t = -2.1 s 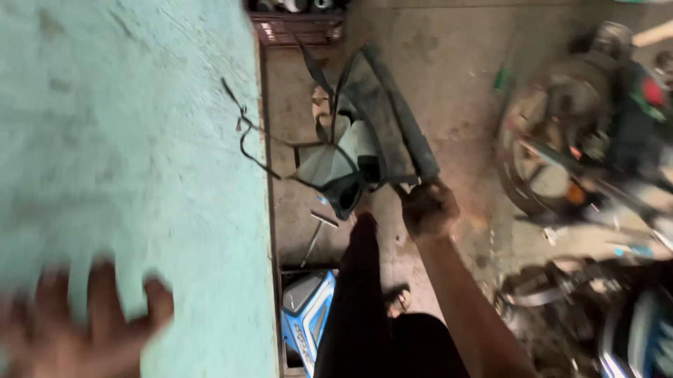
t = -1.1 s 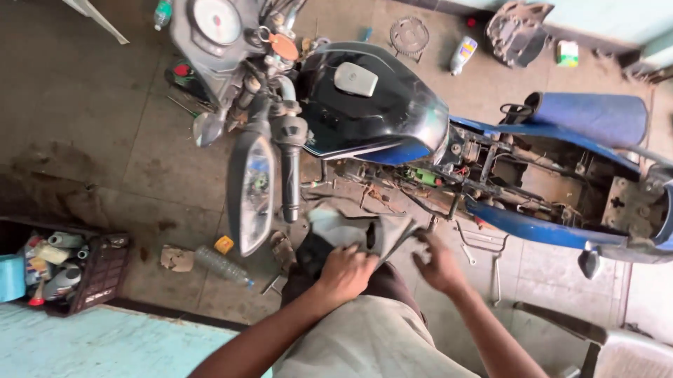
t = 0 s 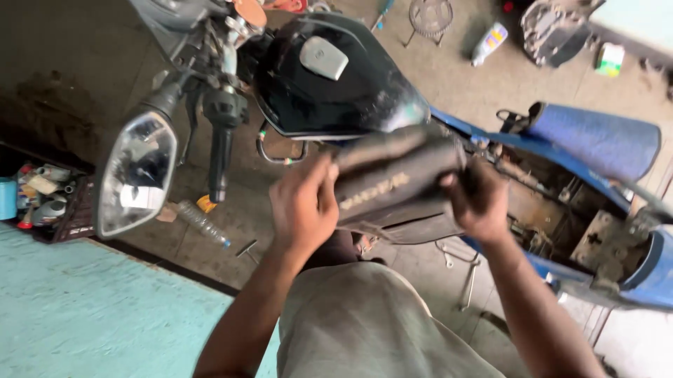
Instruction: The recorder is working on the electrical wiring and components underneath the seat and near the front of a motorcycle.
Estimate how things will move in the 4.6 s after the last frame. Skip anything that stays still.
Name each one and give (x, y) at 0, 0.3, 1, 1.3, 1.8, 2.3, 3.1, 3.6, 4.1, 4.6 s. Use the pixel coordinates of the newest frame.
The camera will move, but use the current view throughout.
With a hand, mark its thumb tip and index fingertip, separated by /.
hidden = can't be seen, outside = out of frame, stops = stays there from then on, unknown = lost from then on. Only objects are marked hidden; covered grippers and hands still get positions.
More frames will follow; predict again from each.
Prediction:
black RIDER tank cover with straps: (397, 187) (357, 74) (358, 59) (374, 36) (338, 44) (296, 23) (294, 39) (284, 31) (301, 43) (302, 49)
left hand: (329, 170)/(328, 155) (280, 32)/(277, 26) (374, 119)/(361, 62) (367, 86)/(353, 43) (347, 61)/(345, 46) outside (304, 63)/(282, 59) (292, 54)/(287, 39) (327, 85)/(303, 69) (370, 100)/(340, 78)
right hand: (440, 176)/(450, 172) (378, 14)/(393, 4) (447, 89)/(449, 80) (448, 18)/(433, 4) (377, 93)/(386, 58) (413, 110)/(407, 86) (338, 59)/(336, 30) (306, 56)/(296, 22) (325, 72)/(315, 21) (358, 87)/(336, 40)

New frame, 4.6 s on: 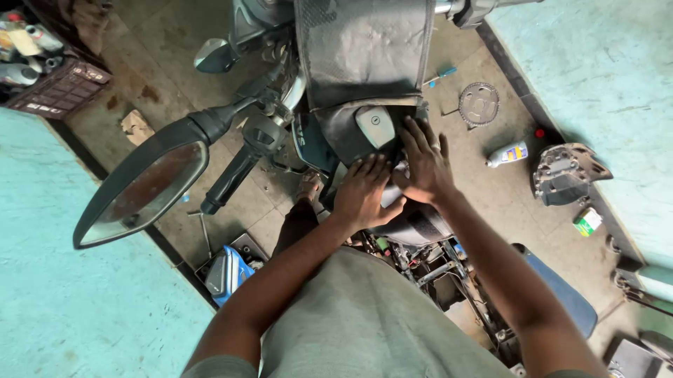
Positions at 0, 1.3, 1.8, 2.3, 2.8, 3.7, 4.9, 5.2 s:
black RIDER tank cover with straps: (368, 116) (372, 114) (372, 98) (425, 172) (408, 145) (396, 145) (399, 154) (397, 167)
left hand: (401, 197)/(386, 160) (352, 151)/(345, 137) (331, 83)/(309, 73) (339, 170)/(353, 170) (382, 211)/(400, 170) (383, 202)/(411, 185) (462, 230)/(480, 208) (456, 237)/(477, 213)
right hand: (396, 175)/(402, 126) (418, 157)/(411, 131) (395, 153)/(401, 133) (465, 148)/(457, 137) (419, 193)/(431, 176) (455, 162)/(456, 162) (420, 259)/(435, 246) (398, 307)/(399, 302)

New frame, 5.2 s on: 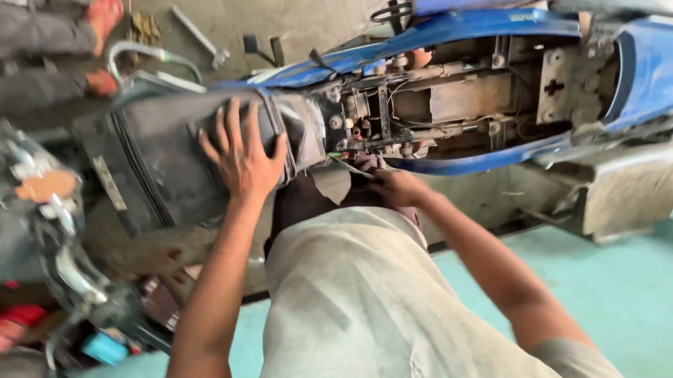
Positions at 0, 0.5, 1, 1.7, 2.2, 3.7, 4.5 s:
black RIDER tank cover with straps: (200, 158) (201, 137) stops
left hand: (285, 136)/(257, 103) (359, 181)/(365, 158) (359, 149)/(360, 146) (368, 130)/(368, 128) (361, 141)/(364, 138) (361, 132)/(365, 134) (369, 133)/(365, 128)
right hand: (374, 190)/(376, 180) (381, 185)/(379, 181) (390, 153)/(383, 156) (365, 155)/(362, 153) (353, 152)/(352, 141) (369, 156)/(364, 153) (362, 160)/(361, 158)

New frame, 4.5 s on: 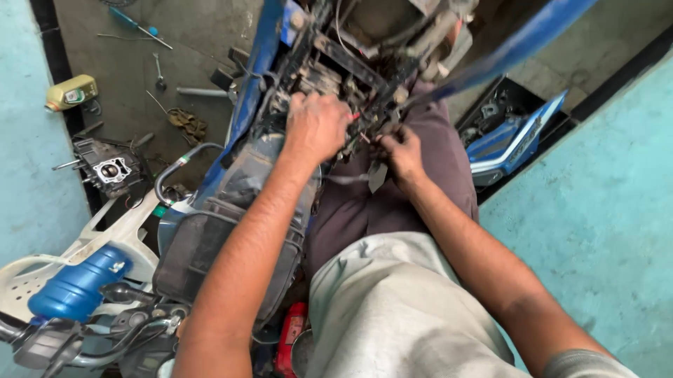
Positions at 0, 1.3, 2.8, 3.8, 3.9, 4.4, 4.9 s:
left hand: (351, 117)/(344, 112) (335, 125)/(335, 119) (328, 106)/(326, 103) (350, 105)/(348, 102) (353, 102)/(350, 101) (355, 111)/(352, 106) (356, 115)/(356, 108)
right hand: (381, 132)/(380, 128) (371, 141)/(370, 136) (364, 129)/(366, 126) stops

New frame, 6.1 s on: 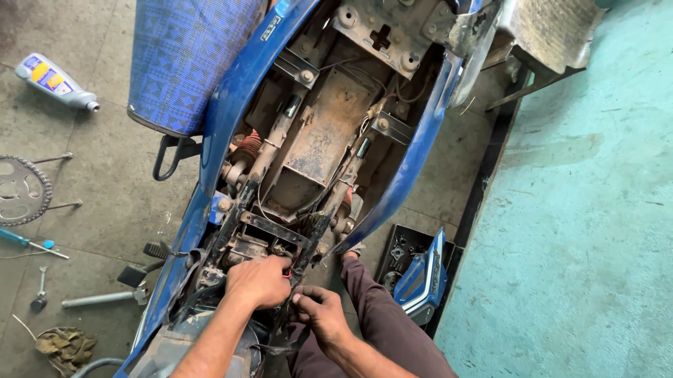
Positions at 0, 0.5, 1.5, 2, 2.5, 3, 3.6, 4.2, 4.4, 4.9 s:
left hand: (284, 283)/(287, 264) (287, 283)/(280, 276) (276, 287)/(273, 275) (284, 291)/(268, 269) (263, 276)/(263, 264) (270, 268)/(269, 264) (274, 275)/(269, 267) (278, 326)/(261, 323) (294, 357)/(284, 361) outside
right hand: (295, 295)/(292, 296) (295, 299)/(293, 296) (290, 295)/(292, 290) (289, 291)/(295, 286) (287, 297)/(288, 292) (286, 294)/(289, 289) (287, 295)/(291, 290) (293, 314)/(284, 292) (276, 301)/(275, 291) (277, 306)/(275, 297)

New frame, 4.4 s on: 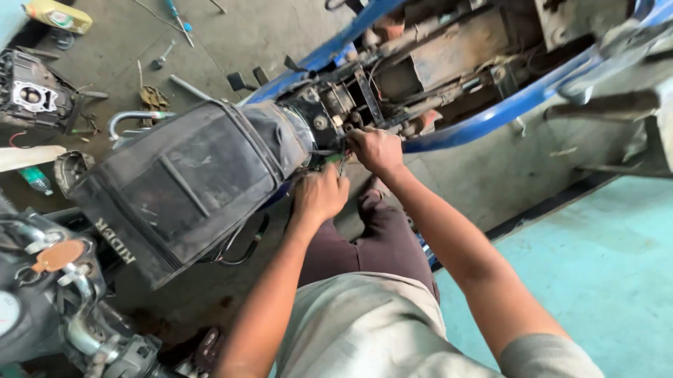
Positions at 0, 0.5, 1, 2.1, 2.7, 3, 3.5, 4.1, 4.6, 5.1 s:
left hand: (342, 173)/(332, 175) (321, 173)/(318, 172) (321, 166)/(313, 160) (266, 184)/(245, 169) (321, 139)/(316, 131) (330, 107)/(324, 101) (338, 92)/(308, 91) (334, 77)/(347, 80) (293, 75)/(274, 53) (275, 72)/(257, 57)
right hand: (350, 139)/(353, 134) (345, 147)/(346, 141) (344, 156)/(334, 151) (330, 135)/(338, 143) (380, 156)/(372, 149) (314, 63)/(288, 73) (299, 70)/(308, 65) (285, 47)/(290, 51) (307, 69)/(308, 70) (308, 61)/(303, 58)

